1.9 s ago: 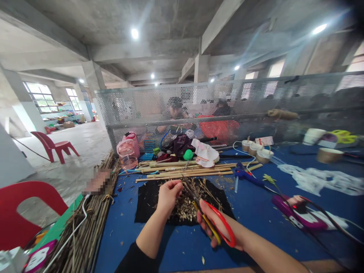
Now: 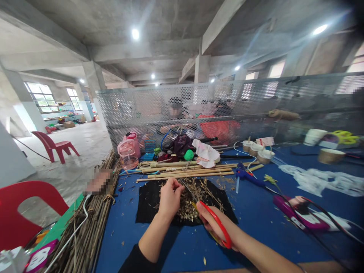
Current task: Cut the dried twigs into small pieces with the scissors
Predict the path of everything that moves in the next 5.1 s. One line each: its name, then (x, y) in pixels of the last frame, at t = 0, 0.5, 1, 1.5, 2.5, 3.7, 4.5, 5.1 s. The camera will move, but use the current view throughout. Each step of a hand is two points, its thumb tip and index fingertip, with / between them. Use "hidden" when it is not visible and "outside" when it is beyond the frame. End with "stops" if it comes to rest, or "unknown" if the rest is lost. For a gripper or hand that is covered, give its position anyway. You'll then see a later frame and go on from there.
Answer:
red and yellow scissors: (207, 205) (207, 200) (206, 190) (200, 187) (198, 190) (205, 205) stops
long thin dried twig: hidden (201, 190) (200, 185) (187, 178) (173, 170) (186, 179) (186, 175) (190, 178)
left hand: (182, 187)/(179, 188) (176, 184)/(175, 187) (180, 184)/(180, 185) (190, 188)/(189, 187) (182, 180)/(181, 184) (183, 188)/(184, 190) stops

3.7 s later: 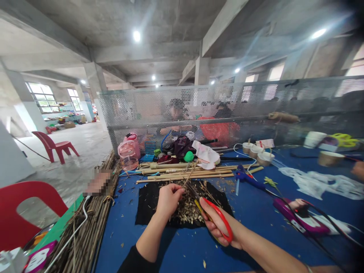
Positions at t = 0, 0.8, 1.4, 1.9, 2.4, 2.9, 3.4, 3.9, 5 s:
red and yellow scissors: (205, 207) (202, 207) (203, 208) (204, 208) (209, 189) (200, 184) (202, 197) (197, 204) (195, 201)
long thin dried twig: (187, 180) (186, 177) (190, 180) (187, 180) (190, 175) (185, 182) (179, 192) (185, 188) (185, 186)
right hand: (199, 198)/(205, 218) (195, 197)/(201, 219) (197, 197)/(201, 219) (197, 198)/(200, 219) (198, 190)/(205, 200) (185, 190)/(193, 190) (193, 197)/(199, 209) (188, 208)/(192, 207) (187, 207)/(193, 204)

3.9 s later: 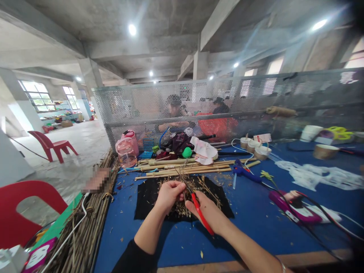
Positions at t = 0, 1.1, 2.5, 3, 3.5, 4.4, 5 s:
red and yellow scissors: (194, 198) (192, 196) (190, 193) (196, 175) (201, 175) (197, 181) (186, 179)
long thin dried twig: (183, 183) (183, 181) (182, 180) (182, 172) (187, 184) (186, 190) (171, 173)
left hand: (188, 184)/(186, 190) (187, 183)/(185, 189) (187, 185)/(186, 186) (186, 183)/(181, 181) (190, 188)/(187, 186) (188, 182)/(186, 182) (172, 174)/(170, 173)
right hand: (186, 203)/(190, 202) (185, 202)/(191, 198) (183, 199)/(190, 193) (187, 174)/(191, 177) (187, 173)/(188, 178) (186, 179)/(187, 183) (183, 183)/(187, 182)

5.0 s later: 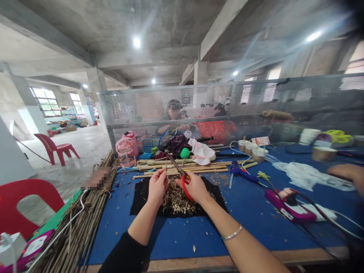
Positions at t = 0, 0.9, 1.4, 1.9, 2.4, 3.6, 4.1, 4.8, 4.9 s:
red and yellow scissors: (182, 176) (180, 181) stops
long thin dried twig: (167, 169) (174, 174) stops
left hand: (168, 170)/(167, 170) (176, 175)/(174, 176) (176, 176)/(173, 177) (174, 175)/(172, 178) (174, 176)/(173, 177) (175, 177)/(176, 173) stops
right hand: (178, 180)/(183, 179) (174, 185)/(178, 182) (173, 187)/(180, 180) (173, 185)/(179, 187) (172, 187)/(179, 184) (174, 187)/(182, 186) (173, 190)/(180, 183) stops

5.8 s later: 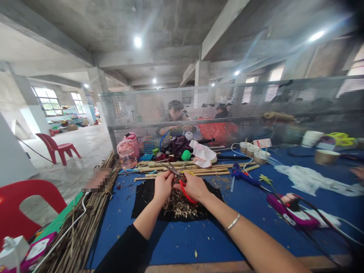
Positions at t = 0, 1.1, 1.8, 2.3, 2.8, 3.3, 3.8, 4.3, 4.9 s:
long thin dried twig: (174, 174) (178, 180) (174, 178) (175, 180) (175, 180) (178, 180) (178, 179) (178, 181) (174, 180)
left hand: (175, 174)/(178, 174) (177, 180)/(180, 178) (174, 179)/(175, 177) (175, 179)/(178, 180) (174, 179)/(178, 182) (179, 181)/(182, 181) (178, 180)/(181, 179) (177, 181)/(180, 180) (175, 179)/(178, 181)
right hand: (176, 185)/(183, 180) (177, 191)/(186, 183) (179, 187)/(187, 189) (178, 192)/(186, 183) (177, 192)/(184, 187) stops

